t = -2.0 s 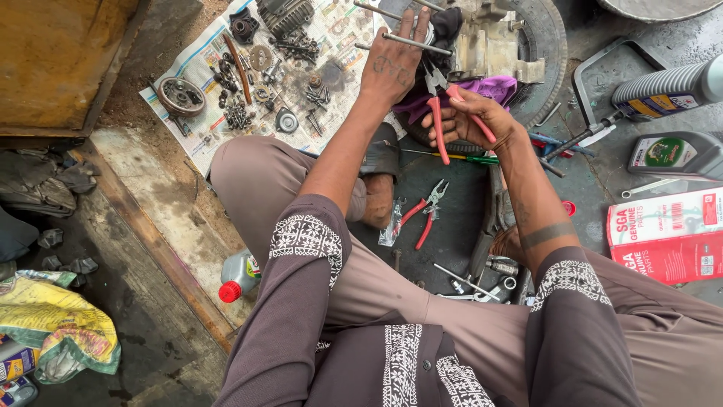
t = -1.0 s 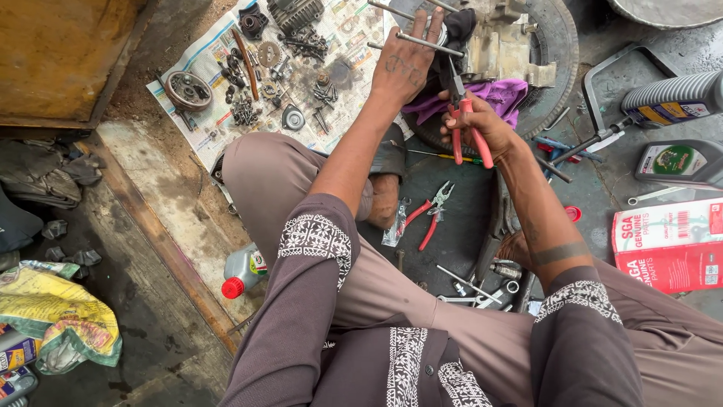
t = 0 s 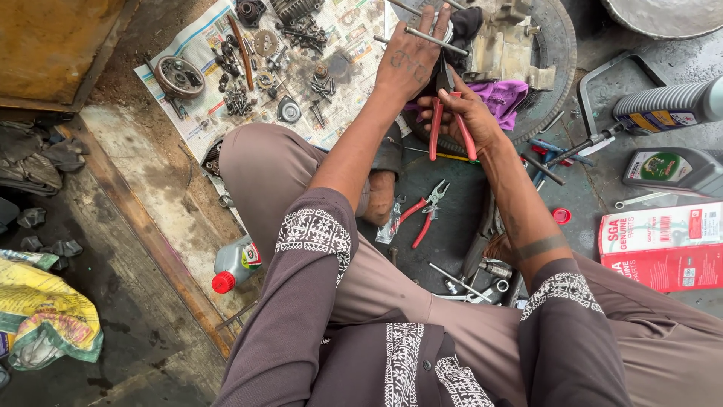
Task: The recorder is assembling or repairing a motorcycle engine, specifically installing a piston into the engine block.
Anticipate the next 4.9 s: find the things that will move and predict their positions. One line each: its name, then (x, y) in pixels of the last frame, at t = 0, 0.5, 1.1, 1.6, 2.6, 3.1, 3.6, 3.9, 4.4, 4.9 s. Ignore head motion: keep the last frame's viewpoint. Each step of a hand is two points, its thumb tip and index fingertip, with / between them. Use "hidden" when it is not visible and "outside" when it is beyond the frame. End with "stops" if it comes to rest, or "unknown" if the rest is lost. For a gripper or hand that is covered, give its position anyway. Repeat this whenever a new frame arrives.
red-handled long-nose pliers: (446, 104) (447, 104) (449, 105) (459, 101) (430, 101) (431, 97) (442, 108) (442, 119) (412, 147) (435, 111)
left hand: (427, 47)/(443, 3) (426, 47)/(441, 3) (417, 46)/(437, 2) (422, 48)/(441, 6) (418, 57)/(439, 5) (424, 59)/(442, 5) (417, 55)/(436, 2) (410, 52)/(438, 1) (413, 47)/(437, 1) (410, 54)/(437, 5)
right hand: (441, 93)/(440, 65) (438, 94)/(444, 62) (438, 93)/(439, 64) (448, 91)/(447, 65) (418, 91)/(426, 59) (406, 84)/(419, 71) (435, 88)/(430, 90) (430, 109)/(423, 98) (403, 147)/(400, 119) (433, 99)/(427, 103)

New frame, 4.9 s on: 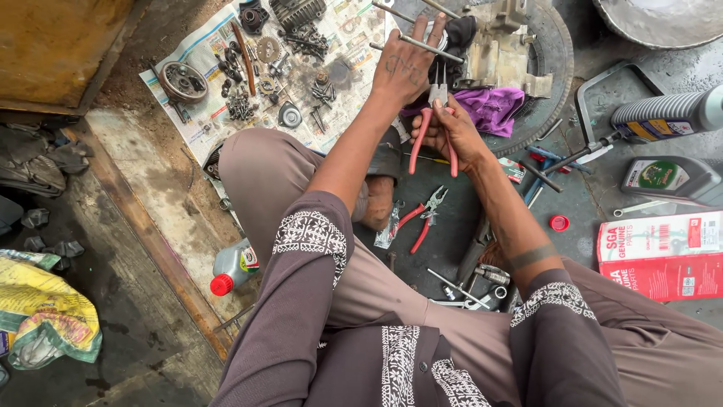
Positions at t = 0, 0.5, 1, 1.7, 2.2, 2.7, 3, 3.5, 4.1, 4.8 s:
red-handled long-nose pliers: (437, 113) (434, 107) (436, 105) (427, 108) (422, 105) (423, 107) (416, 106) (422, 106) stops
left hand: (413, 57)/(440, 9) (415, 58)/(439, 11) (411, 55)/(436, 11) (412, 58)/(440, 11) (415, 56)/(439, 9) (413, 57)/(428, 7) (410, 58)/(428, 7) (413, 54)/(428, 11) (412, 58)/(424, 33) (415, 55)/(427, 27)
right hand: (435, 101)/(429, 105) (437, 91)/(427, 103) (439, 89)/(427, 102) (416, 96)/(415, 92) (409, 100)/(411, 87) (406, 100)/(410, 89) (404, 99)/(412, 90) (410, 100)/(409, 86) (417, 86)/(412, 90) (418, 85)/(413, 86)

